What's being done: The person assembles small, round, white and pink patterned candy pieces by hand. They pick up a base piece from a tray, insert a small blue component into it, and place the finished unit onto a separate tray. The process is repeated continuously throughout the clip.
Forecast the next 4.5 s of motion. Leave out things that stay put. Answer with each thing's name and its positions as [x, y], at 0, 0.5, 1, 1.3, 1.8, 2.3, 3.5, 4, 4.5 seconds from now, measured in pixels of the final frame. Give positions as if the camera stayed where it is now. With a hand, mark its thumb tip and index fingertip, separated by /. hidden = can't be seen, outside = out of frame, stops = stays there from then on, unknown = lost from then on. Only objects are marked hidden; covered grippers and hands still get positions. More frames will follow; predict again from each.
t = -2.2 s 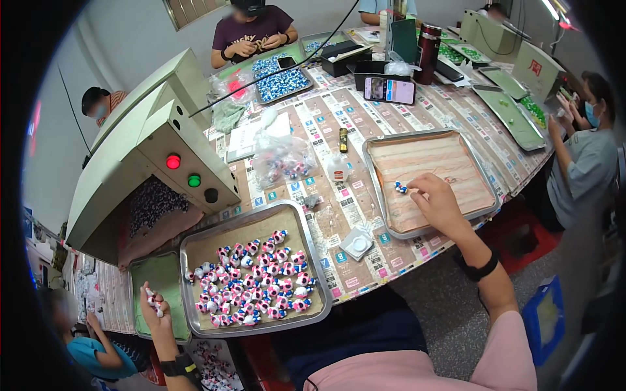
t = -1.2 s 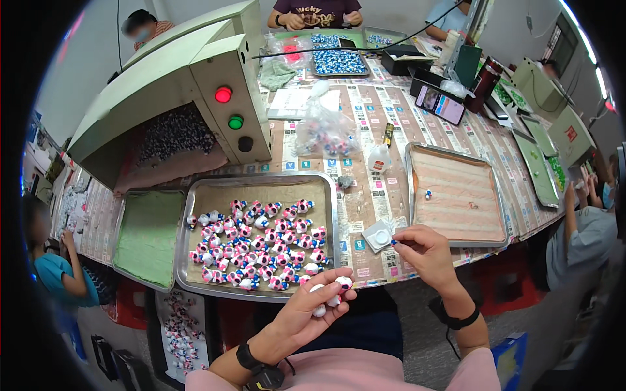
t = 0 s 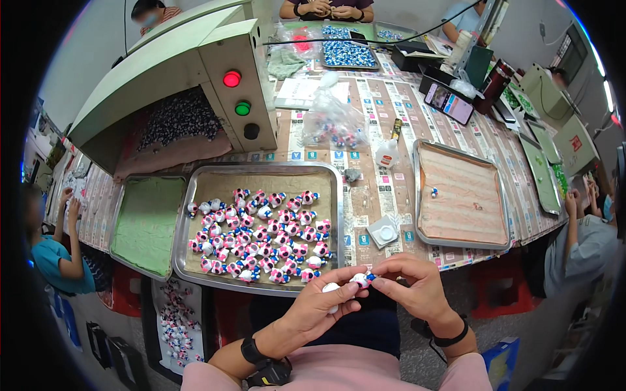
white and pink candy piece: [359, 281] [358, 288] [346, 289] [314, 281] [314, 273] hidden hidden hidden hidden
small blue component: [371, 278] [366, 288] [354, 290] [323, 281] [323, 274] hidden hidden hidden hidden
white and pink candy piece: hidden hidden hidden hidden hidden [285, 272] [343, 285] [355, 284] [350, 296]
small blue component: [434, 193] [434, 193] [434, 193] [434, 193] [433, 192] hidden [388, 234] [368, 282] [360, 296]
left hand: [353, 285]/[364, 269] [351, 289]/[363, 280] [341, 290]/[352, 280] [314, 283]/[319, 271] [310, 277]/[310, 264] [273, 249]/[306, 271] [335, 288]/[349, 276] [349, 290]/[357, 273] [348, 302]/[352, 286]
right hand: [378, 283]/[375, 270] [371, 292]/[367, 279] [362, 295]/[357, 284] [409, 231]/[406, 220] [437, 193]/[431, 184] [432, 212]/[429, 205] [393, 240]/[391, 233] [374, 287]/[371, 274] [365, 298]/[363, 287]

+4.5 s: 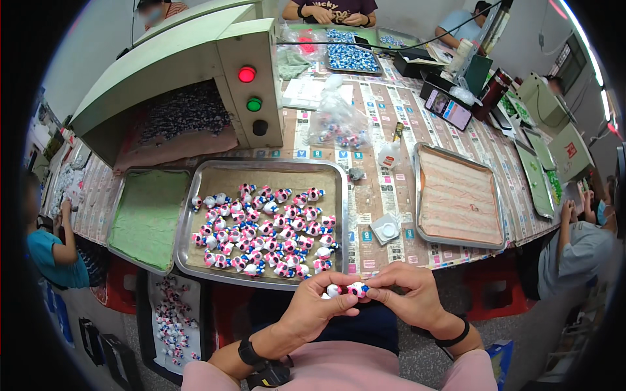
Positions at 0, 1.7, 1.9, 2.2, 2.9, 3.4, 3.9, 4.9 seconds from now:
left hand: [353, 295]/[357, 280] [192, 276]/[188, 268] [192, 303]/[190, 297] [191, 307]/[190, 303] [192, 308]/[192, 304] [186, 313]/[185, 309] [181, 322]/[179, 317] [241, 297]/[252, 285]
right hand: [371, 291]/[369, 280] [224, 122]/[230, 117] [237, 117]/[241, 112] [239, 106]/[243, 101] [236, 101]/[240, 94] [241, 94]/[244, 87] [233, 106]/[233, 95] [439, 196]/[441, 190]

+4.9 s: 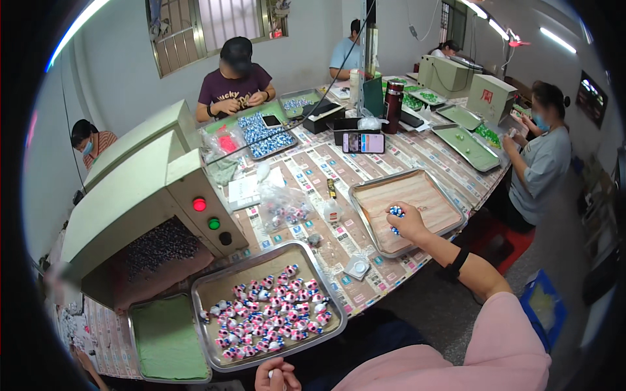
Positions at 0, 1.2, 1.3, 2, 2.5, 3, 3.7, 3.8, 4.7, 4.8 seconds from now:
handful of blue components: [396, 213] [389, 233] stops
white and pink candy piece: hidden [344, 317] [344, 317] [348, 306] [351, 310] [349, 310] [356, 304] [356, 305] [317, 324] [317, 324]
small blue component: hidden hidden hidden [390, 260] [368, 266] [361, 268] [362, 298] [362, 300] [326, 320] [324, 320]
white and pink candy piece: hidden hidden hidden hidden hidden hidden [342, 320] [342, 320] [302, 339] [300, 341]
left hand: [276, 368]/[279, 357] [341, 318]/[347, 307] [341, 318]/[346, 307] [339, 308]/[345, 300] [347, 314]/[349, 303] [345, 315]/[348, 303] [353, 310]/[353, 298] [355, 310]/[355, 299] [328, 326]/[319, 318] [323, 328]/[314, 320]
right hand: [385, 219]/[384, 213] [412, 223]/[404, 213] [414, 223]/[406, 215] [396, 263]/[391, 256] [374, 268]/[369, 262] [367, 268]/[362, 263] [370, 300]/[362, 292] [370, 302]/[363, 294] [407, 239]/[403, 232] [412, 233]/[409, 226]

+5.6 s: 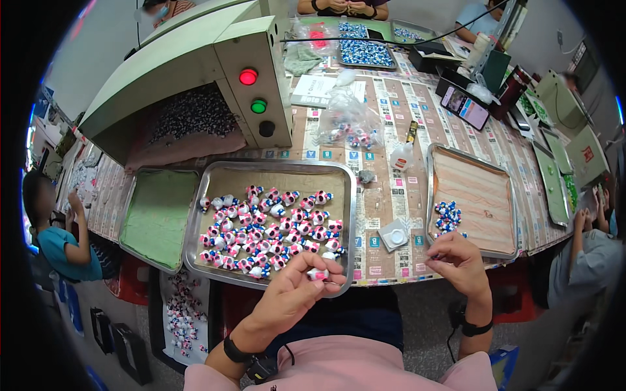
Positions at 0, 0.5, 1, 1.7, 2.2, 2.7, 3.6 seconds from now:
white and pink candy piece: [318, 275] [337, 280] [339, 279] [351, 275] [361, 281] [362, 293] hidden
small blue component: [429, 257] [418, 245] [406, 238] [396, 242] [371, 282] [371, 295] hidden
left hand: [323, 283]/[325, 267] [333, 283]/[341, 270] [338, 285]/[348, 270] [346, 280]/[352, 266] [357, 286]/[361, 273] [360, 299]/[361, 286] [178, 257]/[157, 246]
right hand: [432, 263]/[432, 252] [421, 253]/[419, 239] [413, 243]/[411, 234] [402, 248]/[402, 241] [379, 288]/[376, 277] [378, 297]/[375, 290] [427, 287]/[428, 282]

